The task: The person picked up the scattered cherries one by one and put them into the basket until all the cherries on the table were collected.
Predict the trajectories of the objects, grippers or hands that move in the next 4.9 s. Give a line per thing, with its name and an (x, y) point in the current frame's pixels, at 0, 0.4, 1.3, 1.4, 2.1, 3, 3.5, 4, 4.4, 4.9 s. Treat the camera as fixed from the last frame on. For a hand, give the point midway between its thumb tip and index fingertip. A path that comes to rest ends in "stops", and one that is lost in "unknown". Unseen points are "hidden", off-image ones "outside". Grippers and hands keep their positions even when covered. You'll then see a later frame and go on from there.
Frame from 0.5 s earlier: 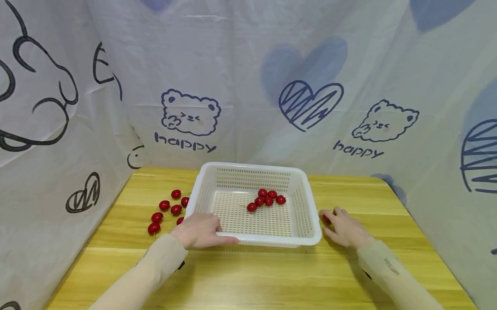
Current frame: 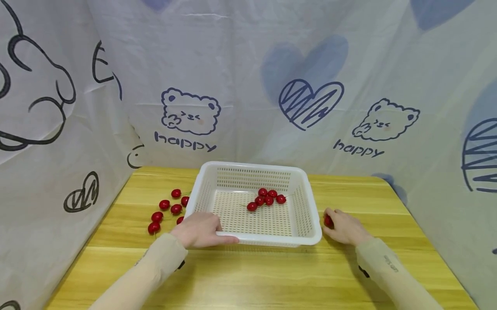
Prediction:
red cherry: (328, 221) (329, 224) (330, 212) (330, 209) (324, 197) (291, 170) (272, 171) (268, 179) (267, 182) (267, 185)
right hand: (319, 220) (320, 222) (319, 212) (319, 209) (314, 197) (282, 173) (265, 173) (262, 180) (261, 183) (261, 188)

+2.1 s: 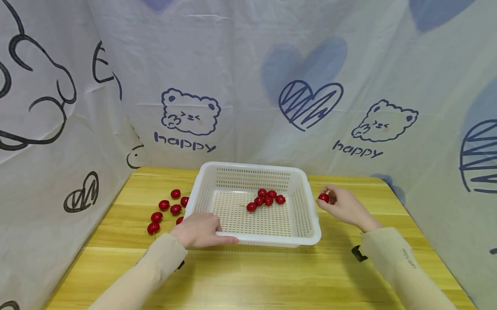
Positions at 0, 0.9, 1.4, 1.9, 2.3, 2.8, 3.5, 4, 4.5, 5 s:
red cherry: (324, 198) (291, 171) (272, 172) (268, 179) (267, 183) (267, 186) (268, 189) (266, 196) (269, 208) (269, 208)
right hand: (314, 198) (281, 174) (265, 173) (261, 180) (261, 183) (261, 188) (263, 191) (262, 197) (264, 198) (284, 188)

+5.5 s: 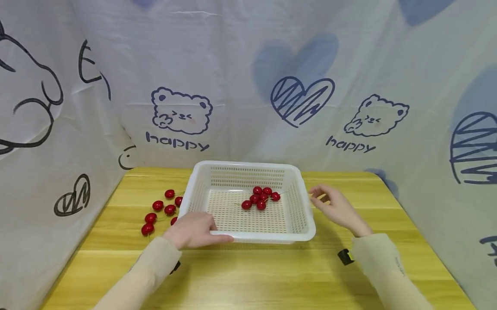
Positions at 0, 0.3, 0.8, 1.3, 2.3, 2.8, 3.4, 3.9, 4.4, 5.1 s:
white plastic basket: (247, 202) (247, 203) (257, 203) (291, 198) (289, 198) (274, 200) stops
red cherry: (174, 221) (174, 221) (174, 221) (174, 221) hidden hidden hidden (182, 225) (181, 227) (185, 202)
left hand: (222, 237) (221, 237) (230, 234) (268, 229) (206, 201) (189, 217) (188, 223) (186, 227) (185, 228) (190, 204)
right hand: (305, 194) (308, 209) (314, 216) (348, 211) (285, 228) (270, 232) (289, 229) (287, 231) stops

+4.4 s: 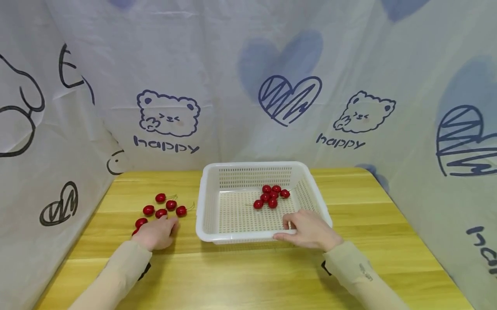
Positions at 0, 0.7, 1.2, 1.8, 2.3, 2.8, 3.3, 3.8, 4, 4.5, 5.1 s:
white plastic basket: (262, 202) (262, 202) (262, 203) (262, 203) (261, 207) (259, 211) stops
red cherry: (172, 230) (174, 206) (206, 179) (241, 170) (255, 177) (254, 189) (255, 197) (254, 201) (252, 201) (246, 201) (246, 201)
left hand: (176, 231) (180, 207) (209, 182) (243, 173) (254, 179) (250, 192) (252, 200) (254, 201) (255, 199) (247, 182) (197, 175)
right hand: (277, 230) (277, 231) (276, 231) (276, 231) (276, 237) (273, 241) (273, 243) (276, 249) stops

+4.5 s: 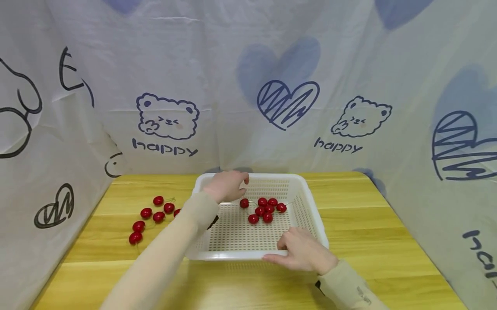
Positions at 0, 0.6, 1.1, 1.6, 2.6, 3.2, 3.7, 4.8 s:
red cherry: (135, 238) (135, 238) (135, 238) (135, 238) (137, 236) (135, 230) (133, 224) (173, 184)
left hand: (245, 185) (195, 178) (162, 204) (146, 218) (146, 227) (149, 224) (144, 223) (178, 189)

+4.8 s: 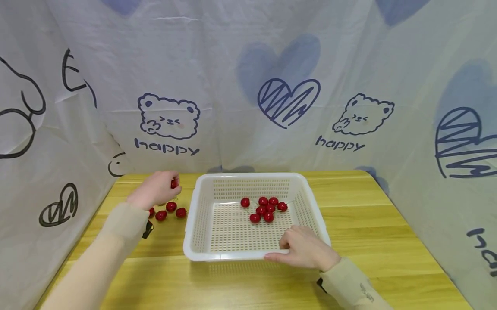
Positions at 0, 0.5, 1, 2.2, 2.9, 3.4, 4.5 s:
red cherry: (174, 183) (213, 174) (236, 184) (241, 213) (236, 212) stops
left hand: (179, 188) (215, 179) (236, 188) (241, 208) (239, 199) (228, 188) (172, 185)

